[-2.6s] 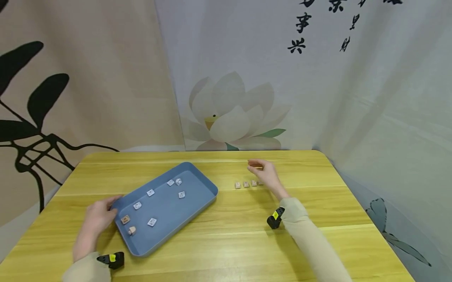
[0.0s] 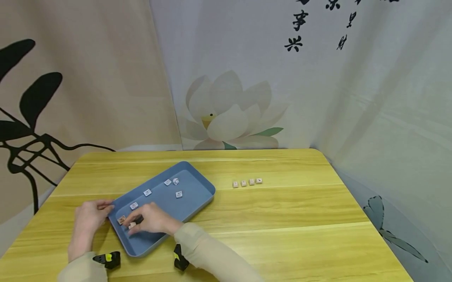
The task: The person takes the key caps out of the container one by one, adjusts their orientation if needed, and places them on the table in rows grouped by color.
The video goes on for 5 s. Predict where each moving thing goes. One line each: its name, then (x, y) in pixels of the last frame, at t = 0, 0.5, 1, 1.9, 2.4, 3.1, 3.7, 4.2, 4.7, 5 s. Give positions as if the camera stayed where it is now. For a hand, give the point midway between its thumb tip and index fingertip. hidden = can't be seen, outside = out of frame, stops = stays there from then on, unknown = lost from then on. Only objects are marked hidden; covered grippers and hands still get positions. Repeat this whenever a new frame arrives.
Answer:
beige key cap: (132, 226) (148, 213) (169, 197) (195, 184) (212, 182) (232, 178) (254, 176) (266, 177) stops
right hand: (122, 229) (138, 216) (160, 198) (189, 185) (206, 183) (225, 179) (248, 175) (260, 176) (261, 180) (261, 181)

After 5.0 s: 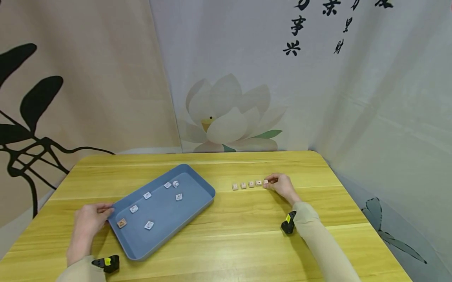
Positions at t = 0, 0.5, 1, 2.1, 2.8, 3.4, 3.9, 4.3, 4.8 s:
beige key cap: (121, 223) (121, 223) (121, 223) (121, 223) (121, 225) (128, 236) (137, 227) (146, 216) (168, 199)
right hand: (260, 183) (261, 181) (252, 169) (132, 206) (114, 228) (121, 238) (130, 229) (140, 218) (162, 201)

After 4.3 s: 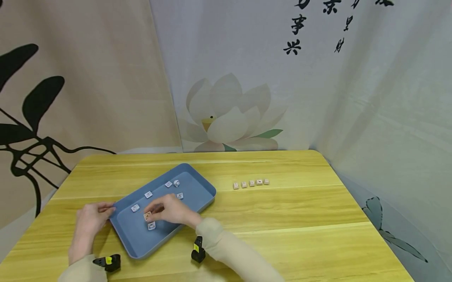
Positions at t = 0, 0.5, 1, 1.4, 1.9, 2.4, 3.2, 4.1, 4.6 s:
beige key cap: (148, 215) (170, 198) (192, 185) (209, 182) (228, 180) (235, 180) (250, 173) (267, 172) (274, 176)
right hand: (141, 217) (163, 200) (185, 186) (202, 182) (218, 180) (226, 181) (243, 173) (260, 171) (268, 175)

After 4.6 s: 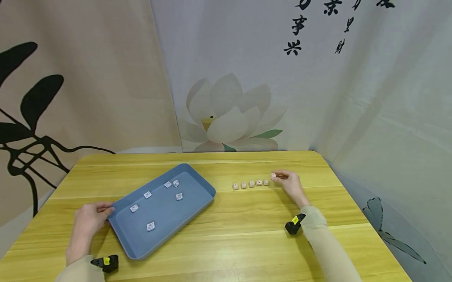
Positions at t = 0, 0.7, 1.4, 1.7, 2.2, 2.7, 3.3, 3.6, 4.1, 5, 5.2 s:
right hand: (268, 175) (268, 181) (268, 181) (269, 180) (268, 169) (246, 167) (208, 177) (191, 184) (154, 211) (145, 229) (145, 229)

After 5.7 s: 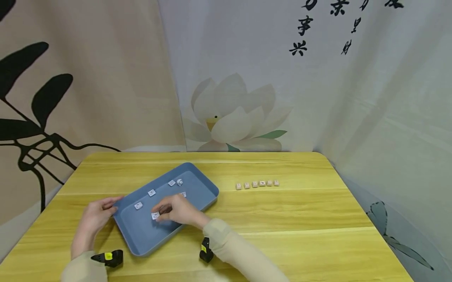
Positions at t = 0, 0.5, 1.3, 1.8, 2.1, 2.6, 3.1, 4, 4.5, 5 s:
white key cap: (155, 215) (177, 201) (221, 187) (237, 189) (239, 188) (241, 187) (241, 186) (241, 187) (240, 190) (242, 194)
right hand: (150, 217) (172, 201) (216, 187) (230, 189) (232, 189) (233, 189) (234, 187) (234, 188) (233, 191) (236, 196)

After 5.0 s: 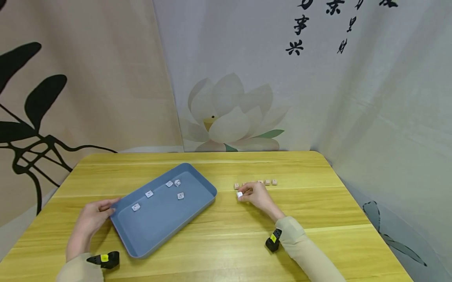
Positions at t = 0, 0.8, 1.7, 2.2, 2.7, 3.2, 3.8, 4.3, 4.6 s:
white key cap: (181, 196) (181, 196) (181, 196) (181, 196) (181, 196) (182, 193) (198, 184) (214, 181) (221, 180)
right hand: (234, 196) (233, 197) (190, 184) (175, 194) (176, 195) (177, 192) (193, 184) (209, 181) (215, 182)

